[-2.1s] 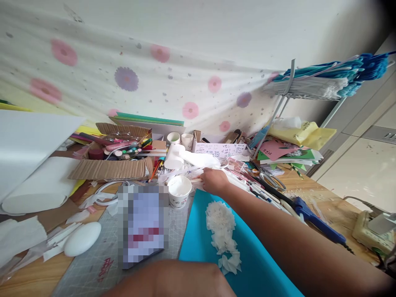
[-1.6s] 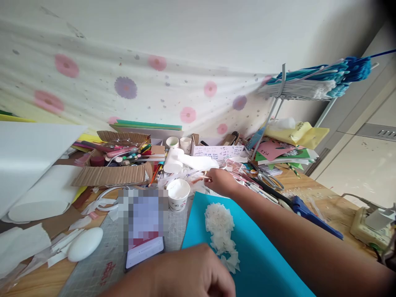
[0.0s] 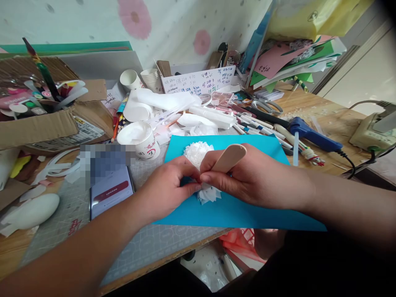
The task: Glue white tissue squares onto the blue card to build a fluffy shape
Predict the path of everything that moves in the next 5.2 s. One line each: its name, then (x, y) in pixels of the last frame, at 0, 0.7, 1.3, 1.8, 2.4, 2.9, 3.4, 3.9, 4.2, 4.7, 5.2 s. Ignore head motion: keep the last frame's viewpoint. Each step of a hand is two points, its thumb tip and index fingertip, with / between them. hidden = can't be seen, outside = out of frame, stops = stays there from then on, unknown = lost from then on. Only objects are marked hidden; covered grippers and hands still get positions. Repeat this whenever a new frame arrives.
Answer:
pointed wooden craft stick: (225, 162) (243, 138) (228, 158) (238, 152) (236, 149) (182, 119) (172, 106) (228, 136) (266, 143) (258, 175) (255, 208)
white tissue square: hidden hidden hidden hidden hidden hidden hidden (204, 178) (210, 189) (208, 190) (206, 191)
left hand: (202, 181)/(205, 183) (192, 186)/(197, 191) (198, 189)/(201, 185) (195, 189)/(200, 196) (191, 193)/(197, 200) (191, 192)/(200, 196) (184, 186)/(191, 189) (200, 180)/(194, 187) (202, 186)/(198, 197) (200, 184)/(199, 192) (194, 191)/(199, 191)
right hand: (203, 177)/(208, 186) (209, 155)/(219, 171) (207, 165)/(215, 176) (210, 162)/(218, 175) (213, 153)/(219, 164) (178, 124)/(185, 129) (167, 117)/(170, 115) (212, 173)/(216, 172) (252, 116)/(235, 155) (223, 183)/(223, 190) (217, 200)/(218, 207)

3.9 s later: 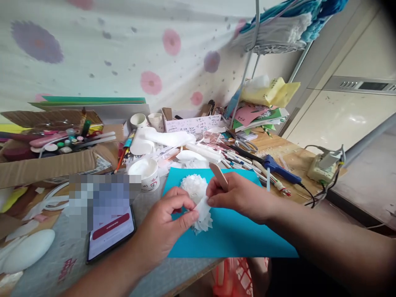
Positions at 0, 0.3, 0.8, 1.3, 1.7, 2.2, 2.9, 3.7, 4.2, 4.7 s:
pointed wooden craft stick: (218, 175) (242, 181) (240, 205) (240, 233) (239, 244) (244, 225) (215, 166) (191, 162) (212, 215) (207, 216)
white tissue square: (202, 208) (206, 218) (204, 220) (202, 221) (204, 223) (204, 224) hidden hidden hidden hidden
left hand: (199, 209)/(194, 216) (200, 215)/(196, 226) (197, 214)/(196, 222) (192, 222)/(196, 221) (194, 221)/(201, 226) (193, 225)/(197, 231) (188, 238)/(187, 246) (190, 245)/(185, 253) (195, 228)/(193, 228) (197, 227)/(189, 237)
right hand: (208, 204)/(210, 203) (232, 164)/(224, 189) (216, 211)/(216, 218) (212, 228)/(213, 234) (220, 243)/(215, 244) (222, 231)/(215, 228) (200, 168)/(201, 174) (184, 171)/(187, 172) (210, 221)/(213, 226) (206, 221)/(211, 224)

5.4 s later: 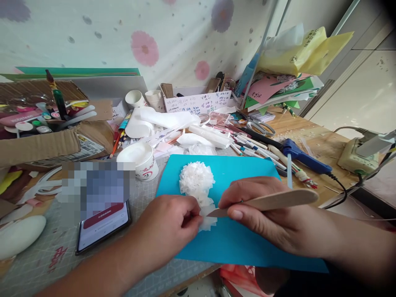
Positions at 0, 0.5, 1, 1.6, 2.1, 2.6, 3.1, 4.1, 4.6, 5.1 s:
pointed wooden craft stick: (263, 204) (264, 233) (264, 201) (173, 146) (195, 125) (204, 191) (218, 203) (260, 240) (265, 211) (276, 139)
white tissue square: hidden hidden hidden hidden (197, 152) (204, 218) (205, 216) (206, 220) stops
left hand: (198, 218)/(194, 229) (194, 220)/(200, 224) (195, 240)/(203, 243) (193, 249)/(196, 245) (194, 250)/(193, 252) (190, 244)/(179, 254) (195, 209)/(194, 215) (192, 217)/(197, 217) (194, 227)/(197, 231) (192, 234)/(196, 238)
right hand: (227, 214)/(221, 219) (227, 236)/(217, 229) (242, 211)/(232, 212) (175, 151)/(174, 149) (185, 146)/(191, 149) (214, 207)/(214, 210) (215, 177)/(215, 192) (217, 235)/(211, 236) (234, 218)/(222, 217) (238, 149)/(240, 164)

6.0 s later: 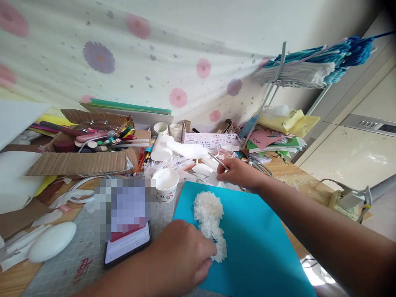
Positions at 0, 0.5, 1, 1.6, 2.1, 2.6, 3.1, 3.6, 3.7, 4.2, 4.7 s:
pointed wooden craft stick: (218, 162) (220, 206) (267, 215) (251, 231) (264, 220) (262, 227) (271, 224) (266, 225) (265, 226) (265, 230) (268, 250)
white tissue square: (213, 178) (221, 232) (224, 238) (220, 243) (224, 241) (224, 242) (224, 243) stops
left hand: (205, 261)/(203, 266) (217, 230)/(210, 233) (216, 233)/(212, 240) (212, 239)/(216, 238) (211, 249)/(215, 258) (207, 247)/(215, 248) (212, 246)/(211, 248) (213, 248)/(213, 250) (212, 247)/(211, 254) (209, 240)/(211, 242) (208, 246)/(209, 247)
right hand: (215, 178)/(217, 178) (224, 232)/(228, 232) (243, 225)/(240, 233) (227, 238)/(226, 246) (242, 230)/(237, 231) (243, 237)/(240, 240) (247, 234)/(243, 236) (244, 236)/(242, 241) (243, 235)/(243, 242) (242, 240)/(238, 241) (242, 251)/(233, 253)

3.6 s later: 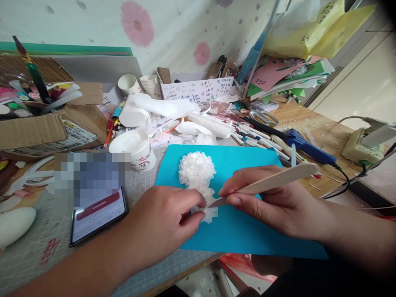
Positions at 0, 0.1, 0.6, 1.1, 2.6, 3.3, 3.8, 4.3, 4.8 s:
pointed wooden craft stick: (264, 184) (261, 185) (261, 191) (264, 214) (254, 184) (274, 140) (197, 134) (217, 114) (219, 140)
white tissue square: hidden hidden hidden hidden hidden hidden hidden (203, 141) (189, 173)
white tissue square: hidden hidden hidden hidden hidden hidden hidden (210, 142) (213, 168)
left hand: (198, 212)/(200, 214) (198, 211)/(198, 218) (193, 205)/(198, 206) (192, 212)/(196, 211) (195, 227)/(207, 224) (192, 221)/(194, 228) (190, 213)/(190, 219) (182, 189)/(187, 186) (182, 172)/(179, 188)
right hand: (230, 201)/(227, 209) (228, 200)/(228, 210) (228, 205)/(222, 208) (228, 218)/(217, 220) (229, 193)/(220, 200) (252, 143)/(244, 158) (199, 137)/(201, 133) (204, 131)/(211, 136) (209, 165)/(214, 166)

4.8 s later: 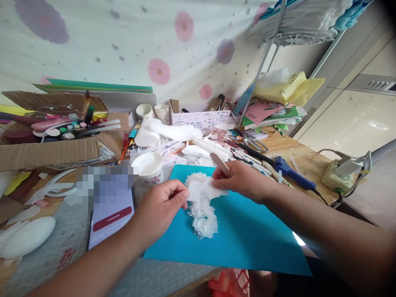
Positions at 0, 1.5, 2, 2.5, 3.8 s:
pointed wooden craft stick: (220, 165) (241, 199) (252, 187) (239, 203) (245, 193)
white tissue square: (196, 191) (206, 211) (208, 218) (208, 221) (209, 225)
left hand: (191, 190)/(187, 204) (202, 206)/(197, 219) (205, 212)/(200, 223) (202, 214)/(200, 229) (197, 235)/(204, 229)
right hand: (212, 186)/(216, 187) (224, 212)/(220, 216) (231, 199)/(227, 202) (219, 211)/(213, 220) (226, 202)/(224, 205)

